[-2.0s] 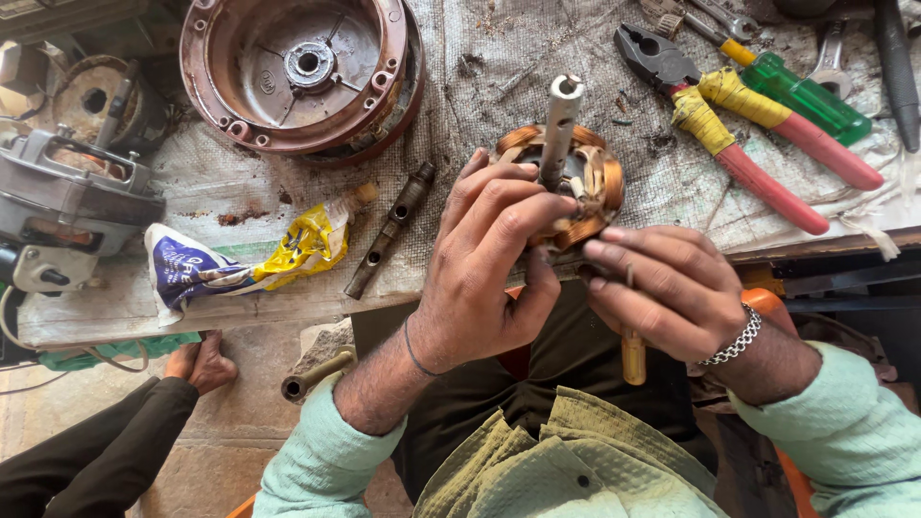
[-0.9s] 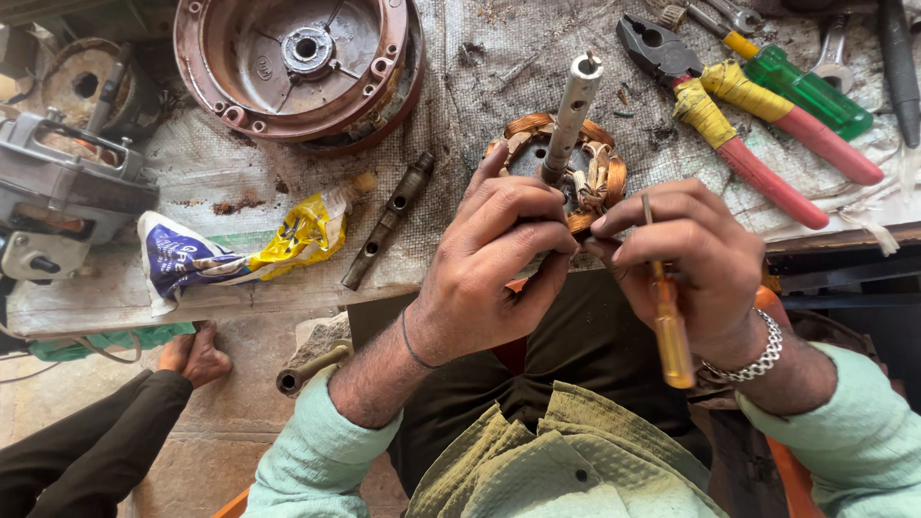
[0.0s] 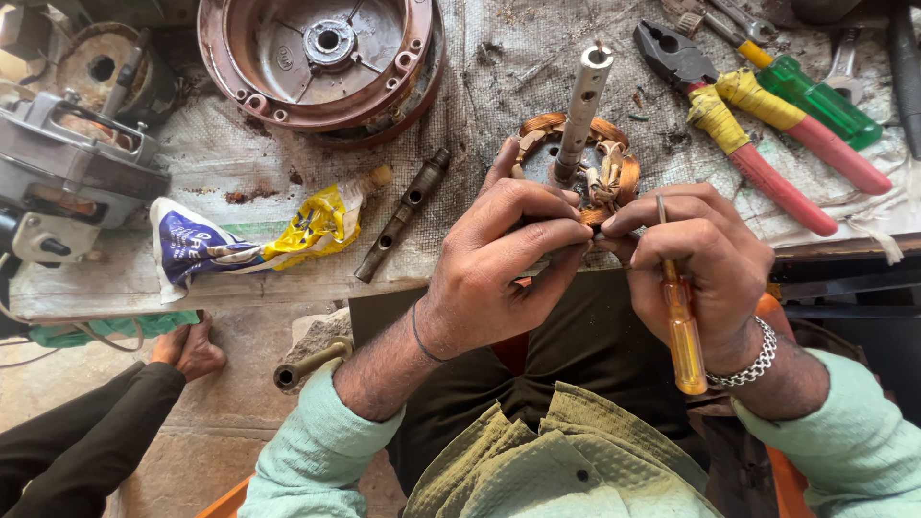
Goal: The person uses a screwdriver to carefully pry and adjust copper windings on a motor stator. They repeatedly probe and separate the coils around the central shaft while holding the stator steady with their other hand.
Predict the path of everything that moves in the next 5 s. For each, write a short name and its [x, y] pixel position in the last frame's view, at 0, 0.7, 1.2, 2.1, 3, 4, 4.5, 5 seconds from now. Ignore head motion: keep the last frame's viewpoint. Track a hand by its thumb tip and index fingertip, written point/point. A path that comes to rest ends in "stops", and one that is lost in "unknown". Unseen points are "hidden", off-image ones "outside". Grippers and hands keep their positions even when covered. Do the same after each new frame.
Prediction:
amber-handled tester screwdriver: [678, 304] [684, 299] [676, 301] [665, 315] [654, 315] [634, 329] [626, 329] [623, 328]
left hand: [577, 248]/[584, 235] [568, 254]/[587, 245] [574, 244]/[573, 232] [563, 245]/[550, 193] [553, 247]/[550, 201] [562, 262]/[582, 219] [564, 255]/[575, 253] [555, 265]/[578, 245]
right hand: [623, 228]/[649, 249] [631, 227]/[651, 245] [620, 230]/[650, 246] [596, 250]/[641, 268] [597, 251]/[630, 265] [590, 275]/[611, 280] [585, 289]/[602, 280] [583, 289]/[599, 283]

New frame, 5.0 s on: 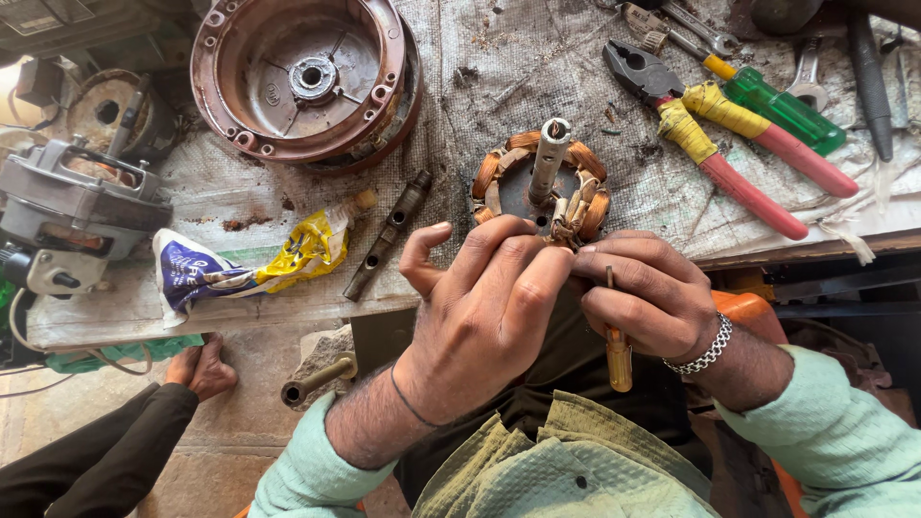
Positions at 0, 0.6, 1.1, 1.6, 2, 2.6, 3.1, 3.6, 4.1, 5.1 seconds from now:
copper-wound motor stator with steel shaft: [540, 194] [541, 194] [548, 191] [558, 185] [557, 184] [555, 186] [540, 188] [545, 186] [557, 185] [537, 188]
amber-handled tester screwdriver: [616, 335] [616, 332] [668, 294] [656, 308] [649, 308] [661, 313] [674, 326] [646, 291] [674, 270] [699, 299]
left hand: [542, 276]/[560, 256] [544, 265]/[563, 243] [530, 267]/[523, 138] [562, 265]/[547, 150] [558, 268]/[551, 154] [556, 267]/[543, 147] [545, 255]/[520, 141] [552, 254]/[530, 140] [565, 260]/[550, 145] [536, 251]/[508, 157]
right hand: [575, 297]/[589, 291] [574, 295]/[591, 286] [602, 239]/[635, 244] [620, 257]/[631, 257] [615, 260]/[624, 260] [585, 264]/[633, 262] [620, 269]/[637, 258] [582, 245]/[614, 236] [602, 227]/[657, 241] [628, 249]/[655, 232]

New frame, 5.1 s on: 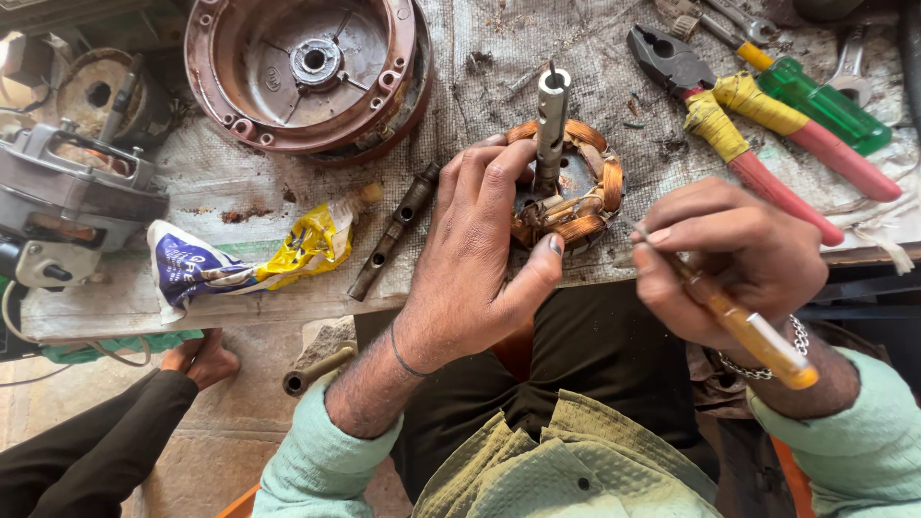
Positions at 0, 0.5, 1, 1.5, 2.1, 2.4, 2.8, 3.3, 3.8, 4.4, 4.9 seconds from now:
copper-wound motor stator with steel shaft: [551, 183] [552, 182] [550, 182] [550, 182] [555, 180] [560, 180] [555, 181] [559, 182] [564, 181] [567, 179] [572, 180]
amber-handled tester screwdriver: [718, 304] [651, 324] [646, 325] [675, 316] [652, 303] [646, 302] [637, 310] [627, 304] [661, 304] [672, 313] [661, 312]
left hand: [547, 249]/[521, 150] [553, 247]/[528, 149] [557, 240]/[521, 154] [554, 235]/[524, 149] [552, 243]/[527, 152] [557, 243]/[531, 152] [570, 252]/[532, 144] [569, 253]/[537, 166] [600, 265]/[543, 172] [600, 260]/[547, 167] [603, 277]/[552, 163]
right hand: [643, 249]/[674, 232] [587, 279]/[609, 266] [585, 278]/[608, 264] [609, 258]/[643, 250] [606, 245]/[627, 251] [612, 239]/[627, 249] [603, 252]/[616, 260] [594, 258]/[608, 260] [614, 261]/[645, 263] [619, 251]/[651, 254] [610, 246]/[638, 251]

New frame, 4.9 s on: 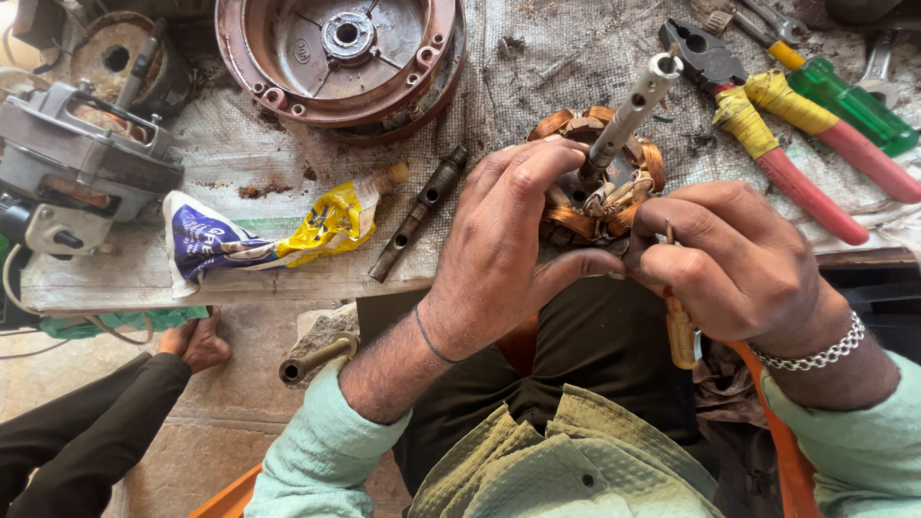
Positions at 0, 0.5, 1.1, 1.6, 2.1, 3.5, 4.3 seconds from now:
copper-wound motor stator with steel shaft: [593, 173] [600, 179] [593, 181] [581, 183] [579, 175] [568, 175] [565, 175]
amber-handled tester screwdriver: [676, 308] [680, 310] [674, 305] [670, 305] [690, 296] [754, 230] [764, 214]
left hand: [617, 271]/[576, 153] [619, 271]/[587, 173] [607, 266]/[577, 179] [601, 266]/[565, 170] [580, 247]/[559, 167] [586, 245]/[594, 222] [597, 248]/[581, 238]
right hand: [626, 241]/[656, 246] [621, 250]/[663, 250] [615, 242]/[663, 250] [622, 244]/[667, 254] [632, 221]/[677, 246] [675, 203]/[703, 179] [670, 179]/[706, 159]

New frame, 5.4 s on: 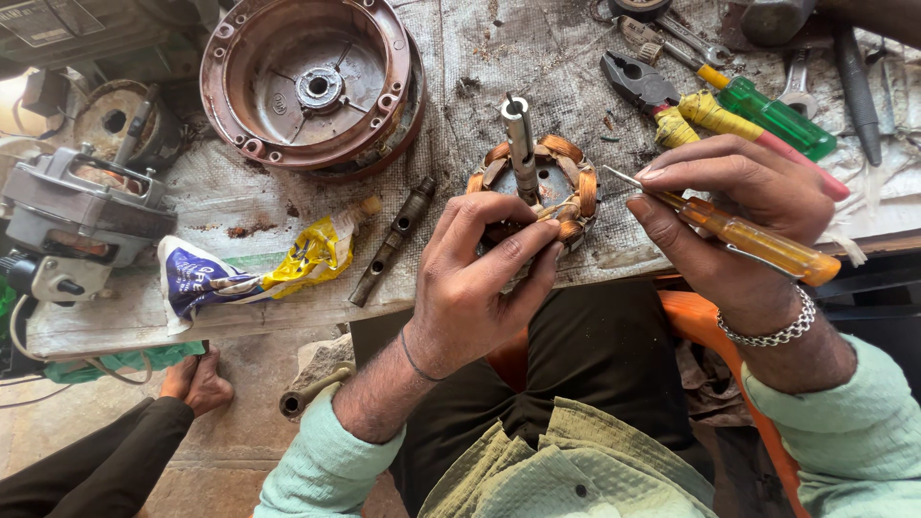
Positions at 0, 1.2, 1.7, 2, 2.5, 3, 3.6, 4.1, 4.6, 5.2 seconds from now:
amber-handled tester screwdriver: [715, 222] [711, 278] [665, 295] [671, 294] [676, 290] [723, 264] [716, 228] [733, 204] [684, 246] [638, 295]
left hand: [551, 249]/[550, 225] [552, 255]/[547, 242] [554, 256]/[549, 235] [552, 258]/[551, 235] [557, 257]/[563, 228] [554, 258]/[557, 233] [556, 249]/[537, 218] [565, 248]/[538, 183] [509, 262]/[531, 184] [544, 259]/[541, 183]
right hand: [629, 195]/[656, 176] [625, 246]/[645, 233] [588, 257]/[602, 248] [585, 264]/[608, 250] [580, 284]/[600, 250] [619, 253]/[663, 221] [638, 222]/[699, 186] [642, 180]/[671, 157] [607, 215]/[634, 196] [590, 265]/[591, 256]

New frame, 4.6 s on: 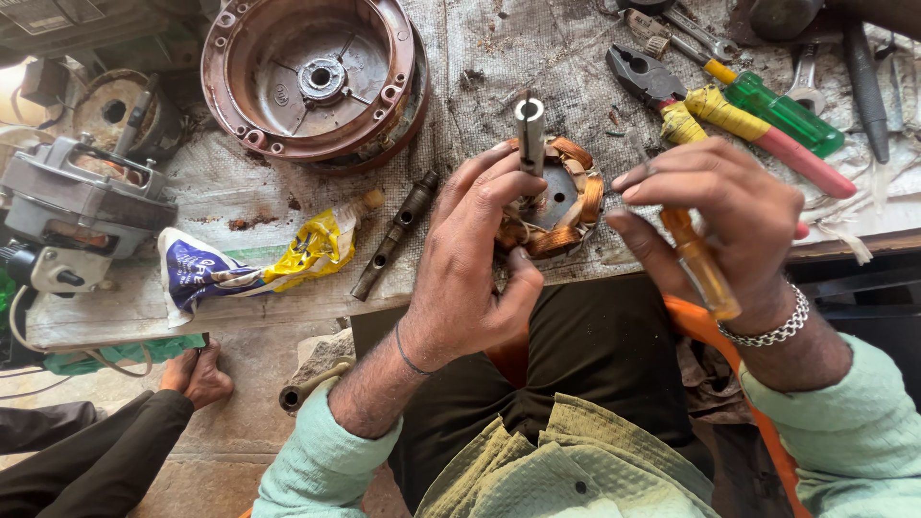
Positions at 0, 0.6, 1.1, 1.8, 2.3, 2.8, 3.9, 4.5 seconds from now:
amber-handled tester screwdriver: [688, 243] [640, 292] [635, 287] [648, 276] [647, 288] [657, 302] [641, 291] [637, 297]
left hand: [511, 257]/[534, 179] [546, 255]/[544, 178] [551, 260]/[558, 230] [549, 261]/[565, 239] [559, 254]/[561, 236] [553, 245]/[545, 228] [569, 259]/[566, 250] [565, 262]/[569, 249]
right hand: [610, 212]/[638, 192] [592, 261]/[594, 252] [599, 268]/[599, 253] [603, 256]/[615, 242] [605, 245]/[605, 236] [602, 262]/[627, 253] [598, 255]/[622, 247] [594, 258]/[618, 250]

